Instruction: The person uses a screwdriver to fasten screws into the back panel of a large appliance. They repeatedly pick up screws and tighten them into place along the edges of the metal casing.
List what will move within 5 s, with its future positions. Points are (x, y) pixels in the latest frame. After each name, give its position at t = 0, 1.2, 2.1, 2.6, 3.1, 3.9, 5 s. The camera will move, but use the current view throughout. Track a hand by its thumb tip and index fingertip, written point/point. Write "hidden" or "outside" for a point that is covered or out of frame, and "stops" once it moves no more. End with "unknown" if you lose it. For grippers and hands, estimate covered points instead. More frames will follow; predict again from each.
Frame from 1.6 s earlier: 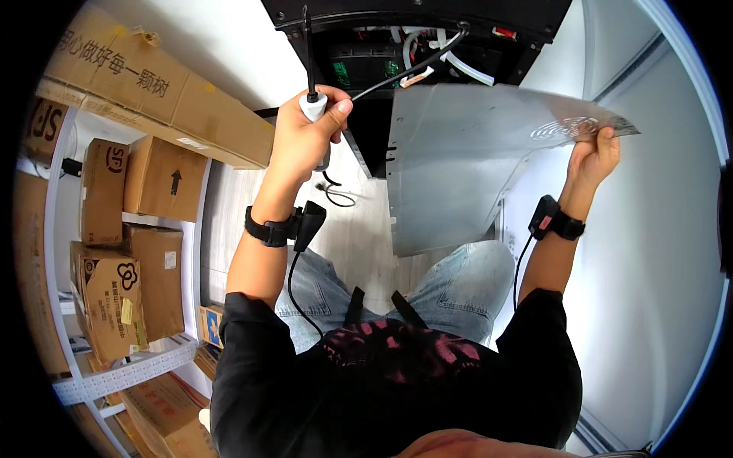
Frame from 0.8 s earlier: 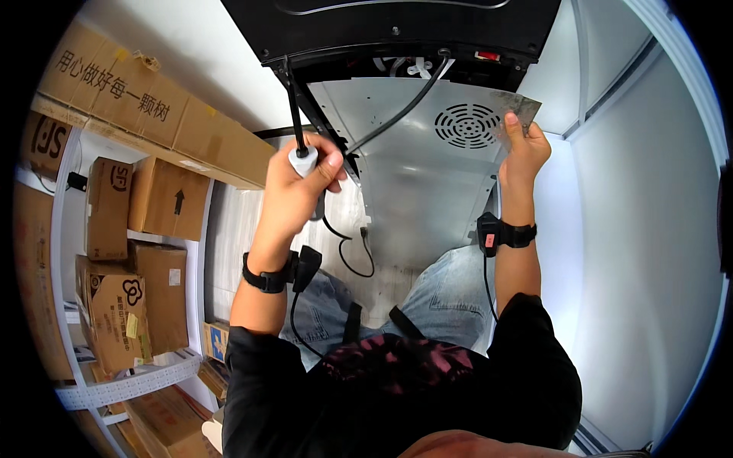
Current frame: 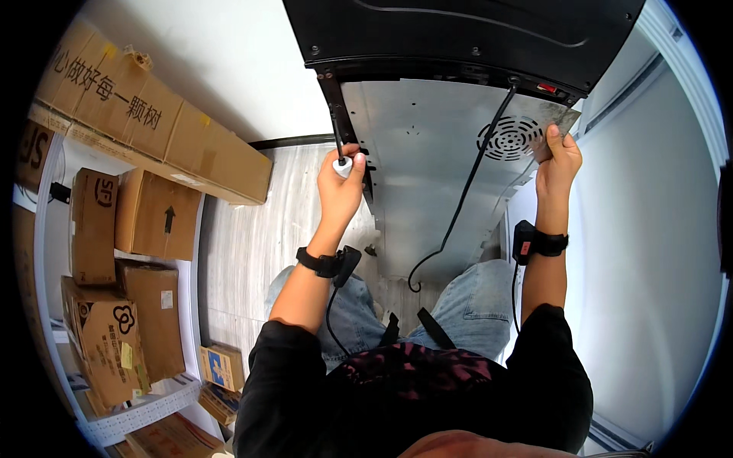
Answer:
silver metal back panel with vent: (438, 172) (429, 173) (439, 171) (446, 170) (436, 173) (446, 174) (457, 173)
gray-handled screwdriver: (342, 166) (329, 166) (383, 164) (407, 174) (397, 157) (390, 160) hidden
left hand: (362, 154)/(358, 149) (348, 148)/(346, 154) (407, 151)/(392, 134) (404, 157)/(423, 125) (395, 142)/(411, 114) (385, 147)/(397, 115) unknown
right hand: (553, 127)/(547, 121) (547, 123)/(550, 126) (541, 119)/(547, 126) (541, 119)/(550, 128) (542, 121)/(553, 134) (551, 114)/(560, 120) (540, 113)/(552, 116)

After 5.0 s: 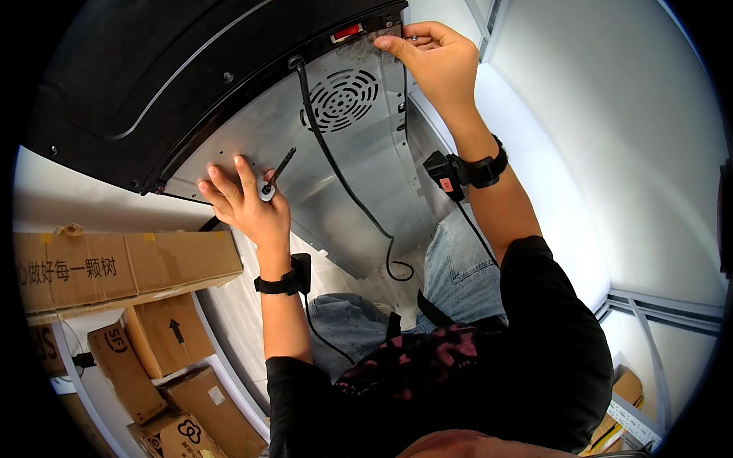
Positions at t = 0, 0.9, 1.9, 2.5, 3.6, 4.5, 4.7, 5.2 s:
small silver screw: hidden (402, 63) (406, 60) (411, 62) hidden (415, 65) (423, 74) (415, 59)
right hand: (376, 44)/(401, 36) (405, 66)/(406, 63) (404, 62)/(409, 62) (408, 65)/(415, 67) (405, 56)/(421, 73) (408, 66)/(421, 67) (419, 75)/(427, 73) (414, 64)/(420, 62)

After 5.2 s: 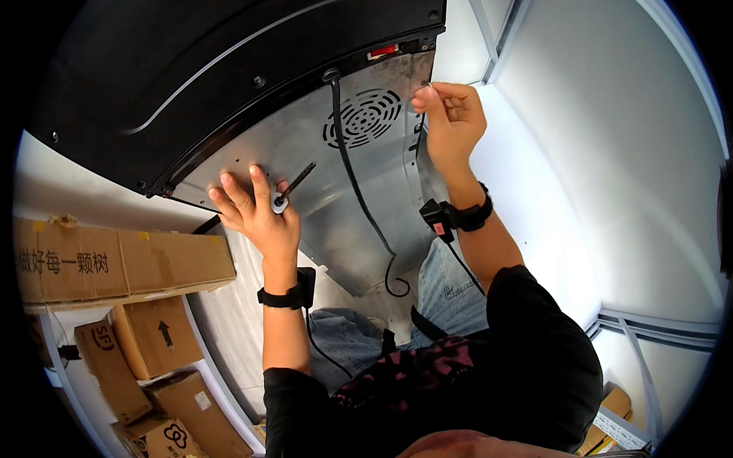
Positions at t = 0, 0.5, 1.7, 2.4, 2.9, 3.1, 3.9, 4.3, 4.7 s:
silver metal back panel with vent: (344, 181) (344, 182) (342, 180) (342, 182) (342, 182) (342, 182) (342, 181) (334, 186) (326, 189)
right hand: (427, 89)/(433, 87) (421, 90)/(427, 86) (418, 79)/(429, 96) (420, 76)/(431, 96) (420, 76)/(432, 96) (411, 84)/(429, 96) (423, 80)/(436, 99) (330, 241)/(328, 225) (304, 245)/(297, 211)

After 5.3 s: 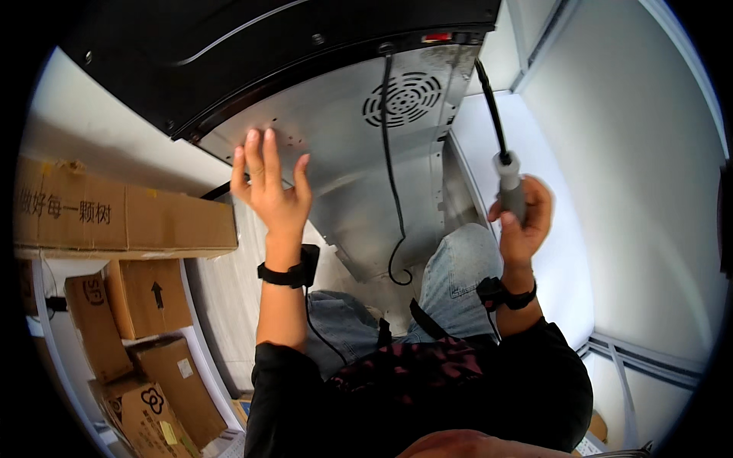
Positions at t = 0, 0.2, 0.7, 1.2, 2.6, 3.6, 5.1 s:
gray-handled screwdriver: (506, 164) (532, 155) (509, 165) (509, 162) (510, 158) (512, 154) (496, 153)
right hand: (498, 214)/(516, 182) (534, 205)/(555, 190) (517, 211)/(537, 198) (519, 205)/(537, 193) (520, 228)/(572, 213) (532, 223)/(556, 205) (499, 228)/(533, 212)

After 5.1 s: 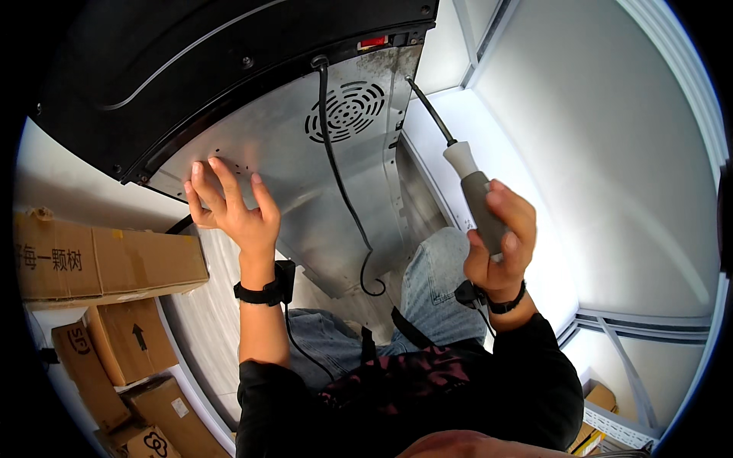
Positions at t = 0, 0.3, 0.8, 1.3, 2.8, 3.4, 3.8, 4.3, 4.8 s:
gray-handled screwdriver: (458, 156) (465, 152) (467, 147) (477, 142) (509, 154) (545, 222) (526, 271) (516, 249) (468, 226)
small silver screw: hidden hidden hidden hidden hidden hidden (449, 206) (439, 201) (424, 192)
left hand: (253, 175)/(216, 154) (253, 175)/(219, 153) (252, 178)/(219, 151) (254, 176)/(221, 149) (336, 206)/(353, 193) (451, 220)/(455, 207) (449, 209)/(449, 200) (455, 206)/(454, 207) (418, 190)/(425, 191)
right hand: (469, 232)/(504, 213) (482, 219)/(518, 206) (491, 211)/(520, 205) (492, 202)/(536, 189) (552, 183)/(550, 176) (545, 246)/(542, 231) (521, 287)/(525, 275) (514, 268)/(517, 252) (479, 241)/(477, 227)

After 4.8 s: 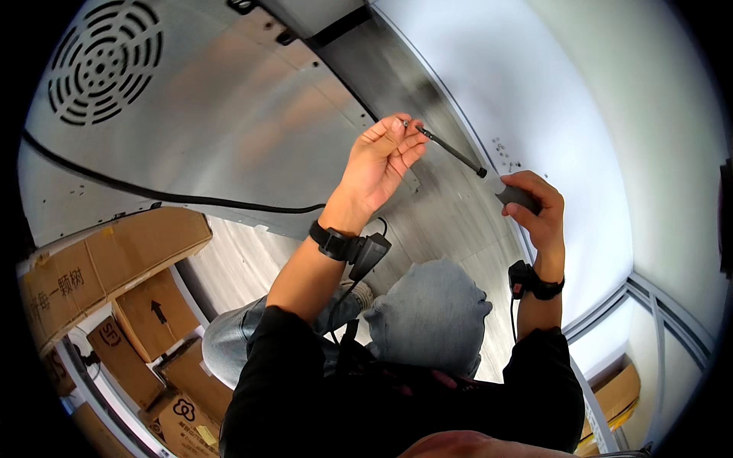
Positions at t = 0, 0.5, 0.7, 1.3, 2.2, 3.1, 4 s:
silver metal back panel with vent: (218, 132) (218, 132) (218, 132) (218, 132) (237, 132) (241, 128) (179, 168)
gray-handled screwdriver: (490, 180) (475, 175) (470, 184) (269, 291) (54, 268) (48, 218) (36, 241)
small silver screw: (405, 123) (360, 131) (342, 140) (85, 270) hidden hidden hidden
left hand: (394, 119)/(408, 120) (349, 127)/(364, 125) (331, 137)/(345, 136) (79, 275)/(92, 263) (206, 197)/(219, 194) (214, 184)/(224, 204) (104, 203)/(54, 215)
right hand: (507, 207)/(507, 182) (503, 206)/(495, 178) (507, 218)/(493, 194) (280, 335)/(280, 290) (77, 297)/(78, 251) (66, 266)/(66, 194) (55, 271)/(61, 235)

